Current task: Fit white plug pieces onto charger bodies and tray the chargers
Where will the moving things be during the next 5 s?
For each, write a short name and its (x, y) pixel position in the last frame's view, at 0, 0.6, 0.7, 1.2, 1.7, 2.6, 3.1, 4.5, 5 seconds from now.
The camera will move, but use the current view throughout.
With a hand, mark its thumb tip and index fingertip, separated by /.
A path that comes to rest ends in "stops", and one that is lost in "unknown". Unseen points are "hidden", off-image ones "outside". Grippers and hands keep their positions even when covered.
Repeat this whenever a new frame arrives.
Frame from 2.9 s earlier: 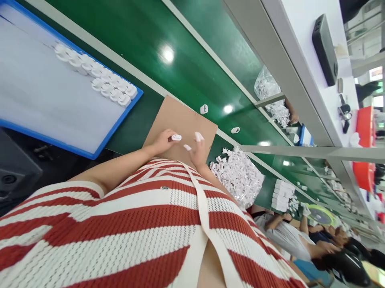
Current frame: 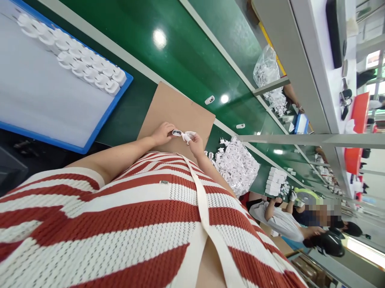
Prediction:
white charger body: (176, 133) (175, 133) (175, 133) (174, 133) (174, 133) (173, 132) (174, 133) (36, 57) (43, 54)
white charger body: (209, 100) (209, 100) (209, 100) (209, 100) (209, 100) (209, 100) (209, 100) (209, 100) (150, 18)
white plug piece: (187, 137) (180, 133) (180, 133) (180, 134) (180, 134) (176, 132) (177, 133) hidden hidden
white plug piece: hidden hidden hidden hidden hidden hidden hidden (204, 155) (208, 148)
left hand: (177, 136)/(179, 133) (177, 136)/(177, 134) (177, 136)/(177, 134) (178, 136)/(177, 134) (178, 136)/(177, 134) (176, 135)/(176, 134) (175, 135)/(176, 134) (54, 71)/(34, 51) (153, 43)/(140, 33)
right hand: (184, 136)/(185, 133) (184, 137)/(178, 134) (184, 137)/(178, 136) (183, 137)/(179, 138) (183, 137)/(179, 139) (180, 134)/(177, 134) (180, 134)/(178, 135) (204, 157)/(201, 153) (208, 147)/(208, 143)

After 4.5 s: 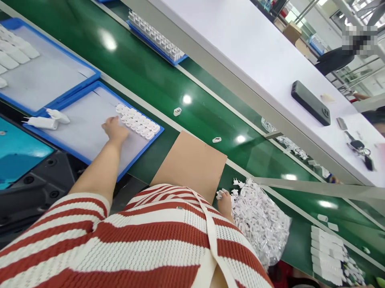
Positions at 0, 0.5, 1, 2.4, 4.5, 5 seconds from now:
white charger body: (177, 112) (175, 105) hidden (192, 170) hidden (122, 116)
white charger body: (217, 140) (217, 140) (217, 140) (217, 140) hidden (196, 170)
white plug piece: (220, 194) (223, 186) (217, 177) (195, 171) hidden hidden
white plug piece: hidden hidden hidden hidden (220, 182) (211, 178)
left hand: (125, 127)/(120, 118) (184, 107)/(176, 103) unknown
right hand: (219, 197)/(217, 192) (223, 186)/(223, 182) (216, 179)/(217, 175) (198, 173)/(196, 173) (223, 180)/(222, 182) (210, 178)/(210, 175)

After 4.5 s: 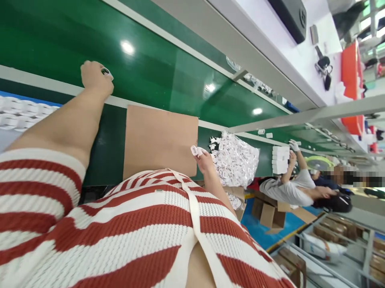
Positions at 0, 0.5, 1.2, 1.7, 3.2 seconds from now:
white plug piece: (196, 151) (186, 152) (169, 148) stops
right hand: (198, 149)/(199, 150) (184, 153)/(185, 149) (174, 152)/(169, 153) (172, 151)/(168, 152) (170, 152)/(167, 153)

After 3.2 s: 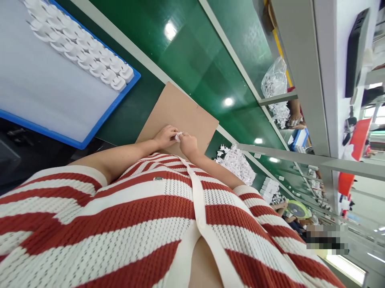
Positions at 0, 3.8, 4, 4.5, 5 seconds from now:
left hand: (179, 140)/(180, 140) (154, 153)/(151, 140) (158, 149)/(156, 138) (161, 149)/(159, 137) (165, 148)/(163, 134)
right hand: (182, 140)/(178, 140) (239, 180)/(239, 179) (239, 178)/(240, 178) (234, 190)/(236, 191) (211, 153)/(209, 148)

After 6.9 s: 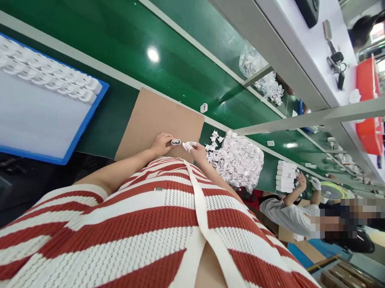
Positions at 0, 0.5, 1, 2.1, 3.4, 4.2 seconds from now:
white charger body: (176, 142) (176, 143) (175, 143) (70, 108) (71, 103) (71, 103)
white charger body: (204, 108) (204, 108) (204, 108) (204, 108) (171, 132) (175, 140)
white plug piece: (188, 146) (180, 142) (178, 143) hidden hidden hidden
white plug piece: hidden hidden hidden hidden (199, 144) (178, 141)
left hand: (176, 145)/(177, 140) (176, 145)/(177, 143) (176, 145)/(176, 143) (80, 115)/(74, 110) (178, 134)/(176, 131) (176, 145)/(175, 142)
right hand: (186, 144)/(186, 144) (182, 144)/(177, 142) (179, 145)/(176, 146) (207, 144)/(209, 140) (199, 143)/(198, 139) (181, 144)/(175, 141)

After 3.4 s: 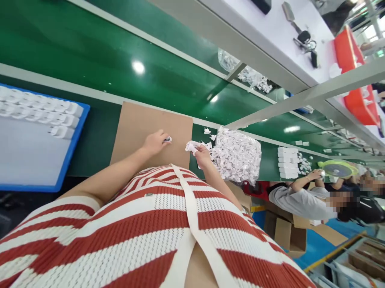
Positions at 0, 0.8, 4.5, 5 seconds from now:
white charger body: (167, 139) (168, 149) hidden (46, 139)
white plug piece: (191, 147) (171, 148) hidden hidden
left hand: (170, 141)/(167, 138) (169, 152)/(168, 149) unknown
right hand: (190, 147)/(189, 143) (174, 150)/(168, 148) (198, 154)/(195, 152) (197, 148)/(198, 148)

